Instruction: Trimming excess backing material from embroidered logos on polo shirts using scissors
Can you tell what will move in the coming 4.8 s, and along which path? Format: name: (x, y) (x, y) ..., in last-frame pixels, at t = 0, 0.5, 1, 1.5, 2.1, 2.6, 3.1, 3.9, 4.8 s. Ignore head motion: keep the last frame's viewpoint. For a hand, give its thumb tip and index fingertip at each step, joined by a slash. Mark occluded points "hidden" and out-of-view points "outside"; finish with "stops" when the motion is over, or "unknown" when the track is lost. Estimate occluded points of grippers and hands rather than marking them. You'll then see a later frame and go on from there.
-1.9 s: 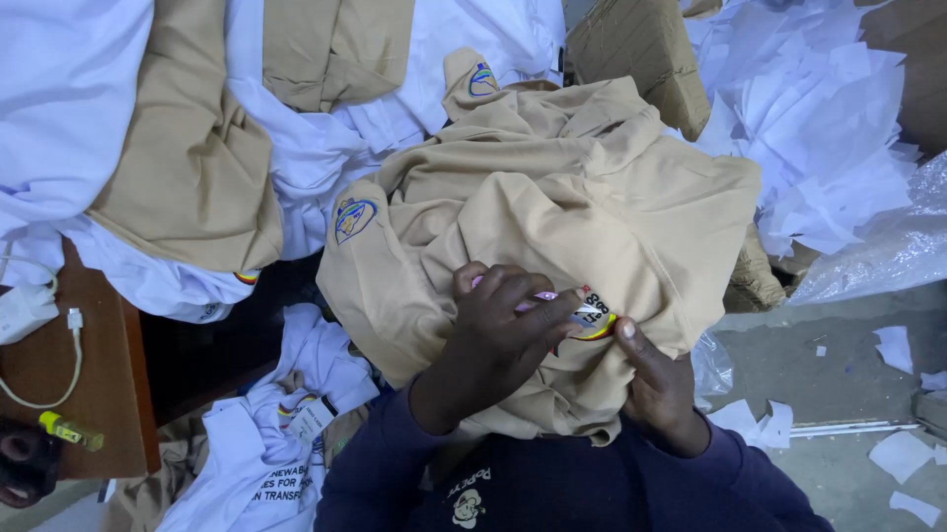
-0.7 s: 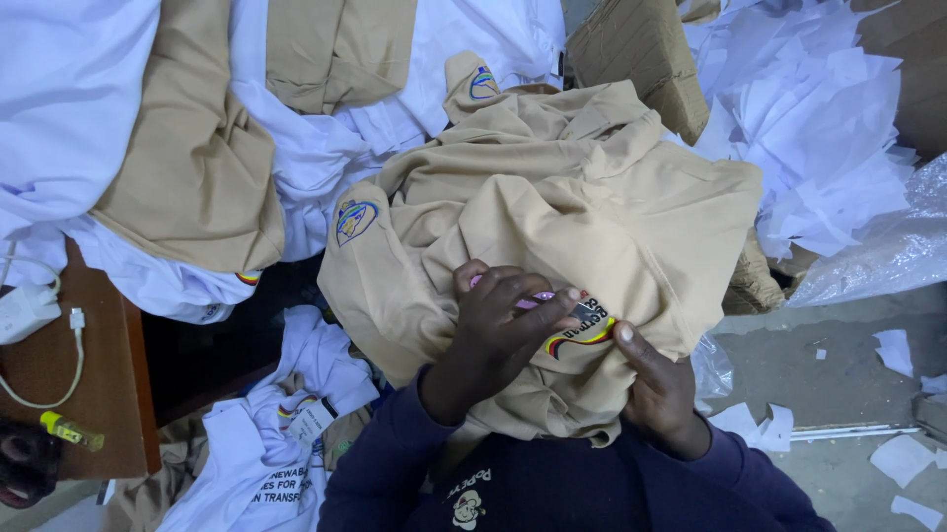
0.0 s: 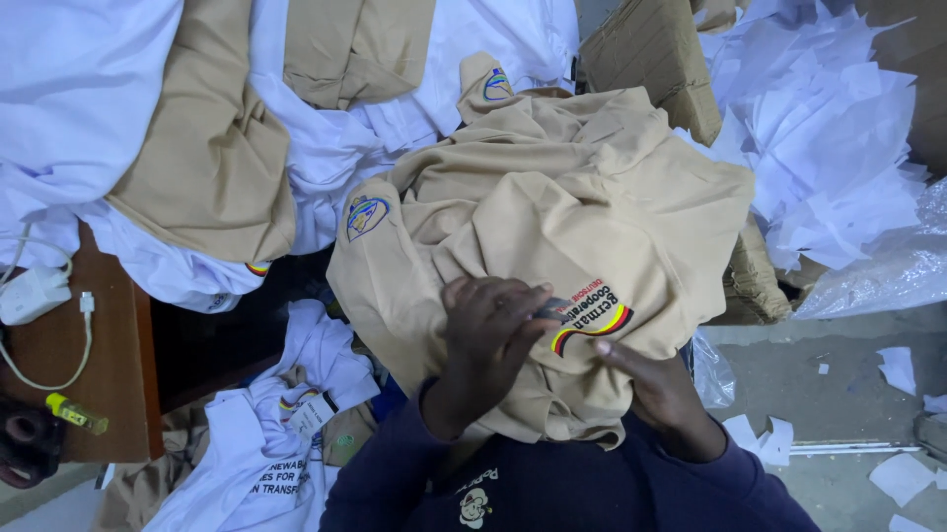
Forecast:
beige shirt with German cooperation logo: (555, 269) (547, 278) (555, 284) (523, 284) (525, 284) (643, 235) stops
white polo shirt with ADS Kenya logo: (77, 89) (77, 89) (77, 89) (77, 89) (75, 76) (110, 124) (222, 151) (395, 214) (381, 226)
small thread snips with pink handle: (539, 307) hidden hidden hidden (232, 185) (291, 249) (424, 297) (141, 351) hidden
left hand: (559, 325)/(552, 286) (575, 437)/(612, 421) (527, 345)/(582, 323) (355, 205)/(364, 184) (203, 203)/(208, 185) (276, 255)/(268, 220) (411, 288)/(415, 267) (156, 330)/(167, 318) (447, 408)/(450, 393)
right hand: (611, 350)/(608, 315) (618, 351)/(617, 323) (632, 349)/(632, 305) (615, 293)/(632, 251) (640, 305)/(652, 289) (636, 291)/(635, 298) (369, 154)/(358, 172) (625, 308)/(598, 267) (556, 345)/(561, 331)

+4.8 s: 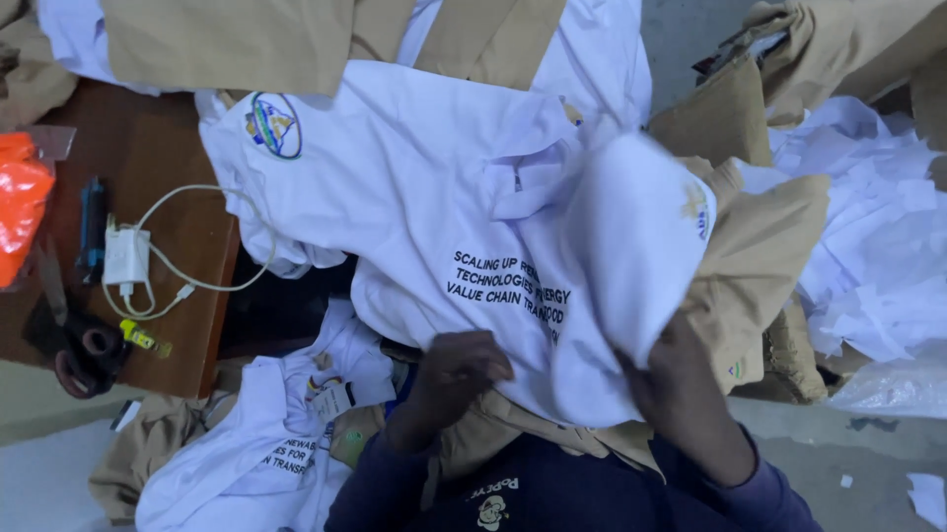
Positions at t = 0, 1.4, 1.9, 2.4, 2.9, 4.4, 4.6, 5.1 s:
small thread snips with pink handle: hidden (575, 306) (603, 342) (608, 341) (609, 340) (617, 345) stops
left hand: (513, 381)/(512, 374) (591, 326)/(585, 266) (610, 361)/(621, 319) (611, 355)/(627, 316) (614, 352)/(631, 318) (623, 358)/(641, 316) stops
right hand: (615, 350)/(621, 339) (616, 313)/(625, 310) (642, 326)/(640, 321) (648, 334)/(644, 321) (646, 331)/(639, 313) (666, 344)/(660, 333) stops

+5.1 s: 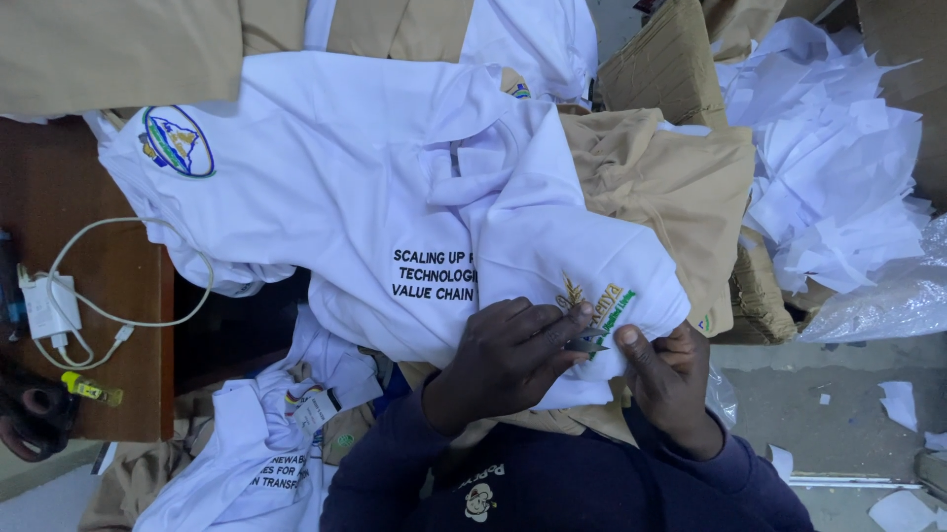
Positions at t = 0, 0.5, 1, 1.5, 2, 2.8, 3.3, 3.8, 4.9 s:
left hand: (585, 354)/(597, 312) (580, 346)/(586, 317) (576, 348)/(579, 315) (578, 345)/(583, 319) (579, 349)/(580, 311) (574, 353)/(564, 323) (572, 354)/(562, 322) (563, 346)/(557, 320) (571, 355)/(565, 324)
right hand: (629, 327)/(620, 312) (620, 334)/(602, 322) (621, 331)/(609, 316) (620, 330)/(605, 303) (637, 323)/(621, 302) (628, 340)/(615, 308) (628, 347)/(615, 323) (619, 368)/(608, 308) (623, 373)/(621, 306)

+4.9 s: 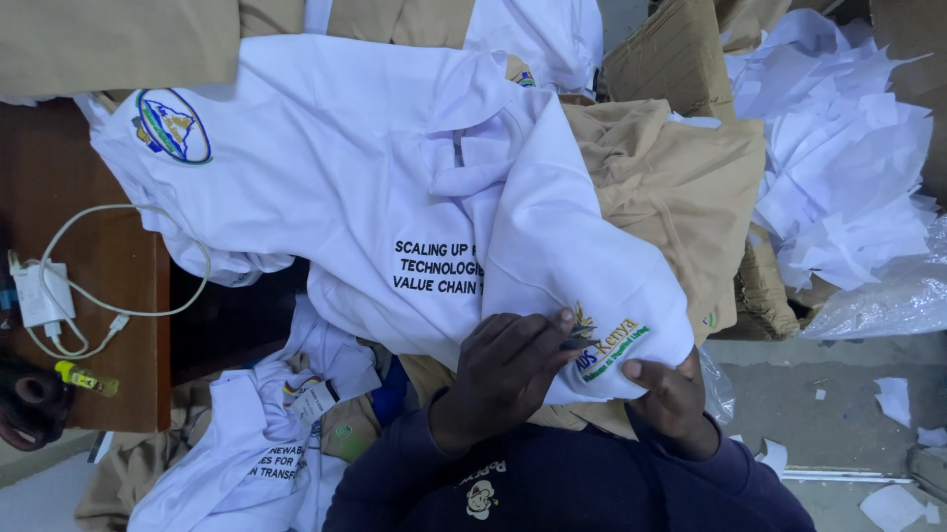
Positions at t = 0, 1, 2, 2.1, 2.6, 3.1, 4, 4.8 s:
small thread snips with pink handle: (570, 338) (567, 334) (567, 332) (567, 334) (567, 332) (567, 331) (573, 328) (560, 318)
left hand: (576, 349)/(572, 317) (568, 343)/(564, 315) (571, 343)/(565, 310) (572, 342)/(566, 309) (567, 340)/(564, 315) (564, 337)/(563, 316) (572, 344)/(566, 307) (553, 331)/(551, 301)
right hand: (627, 367)/(626, 300) (628, 368)/(625, 302) (625, 371)/(626, 304) (624, 372)/(624, 303) (625, 372)/(621, 295) (627, 372)/(624, 296) (636, 366)/(621, 298) (668, 361)/(654, 306)

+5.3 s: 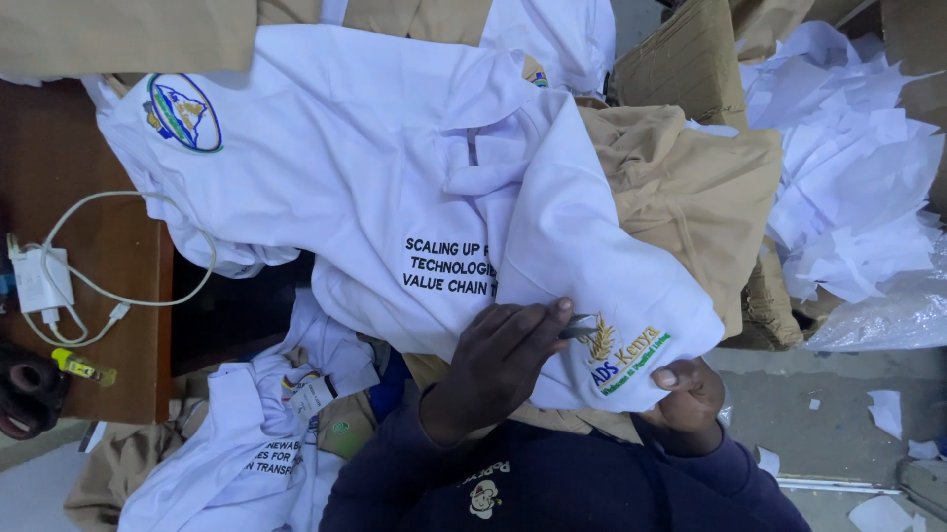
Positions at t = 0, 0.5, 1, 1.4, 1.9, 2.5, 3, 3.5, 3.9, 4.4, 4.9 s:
small thread snips with pink handle: (571, 327) (575, 325) (573, 320) (568, 331) (568, 326) (568, 328) (574, 324) (568, 333) (570, 329) (577, 335) (580, 345)
left hand: (569, 340)/(577, 303) (568, 336)/(581, 308) (567, 329)/(580, 302) (561, 338)/(574, 308) (560, 336)/(577, 306) (550, 329)/(572, 305) (559, 333)/(576, 301) (557, 338)/(576, 313) (557, 334)/(576, 311) (561, 340)/(578, 313) (566, 350)/(580, 325)
right hand: (669, 358)/(655, 303) (644, 347)/(625, 278) (653, 365)/(629, 284) (661, 354)/(636, 282) (661, 351)/(636, 283) (657, 349)/(630, 285) (658, 347)/(630, 283) (660, 344)/(630, 280) (659, 345)/(629, 285) (649, 353)/(637, 300) (640, 337)/(638, 296)

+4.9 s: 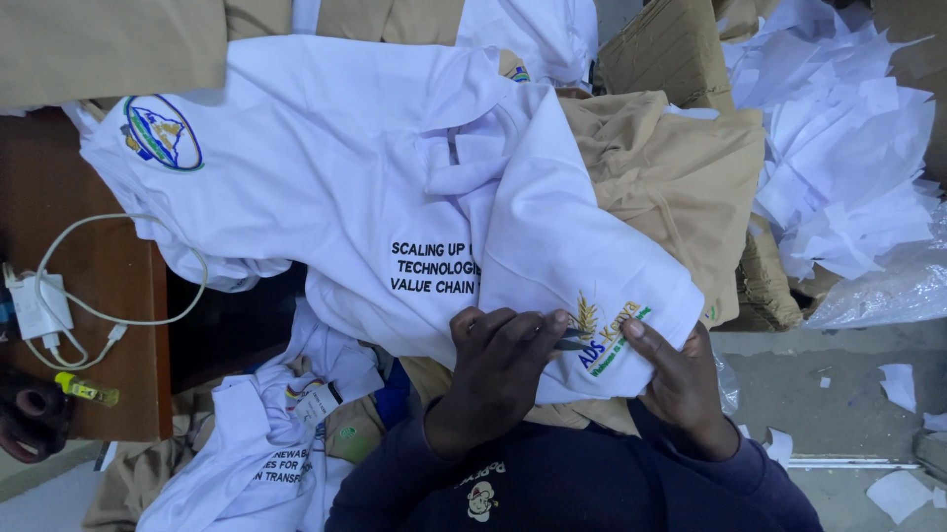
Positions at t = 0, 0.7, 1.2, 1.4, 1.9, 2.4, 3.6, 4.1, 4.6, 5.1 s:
small thread snips with pink handle: (564, 337) (568, 337) (565, 335) (564, 335) (564, 340) (566, 336) (570, 337) (579, 461) hidden hidden
left hand: (550, 343)/(561, 318) (554, 341)/(559, 319) (549, 344)/(558, 315) (549, 344)/(558, 315) (548, 342)/(561, 323) (541, 341)/(559, 320) (548, 343)/(562, 317) (595, 498)/(603, 453) (543, 413)/(580, 373) (487, 321)/(469, 278)
right hand: (626, 326)/(624, 284) (617, 333)/(612, 299) (618, 335)/(613, 301) (619, 336)/(613, 301) (614, 340)/(614, 296) (614, 342)/(616, 297) (615, 349)/(613, 307) (640, 318)/(627, 297) (634, 346)/(630, 307) (659, 300)/(629, 276)

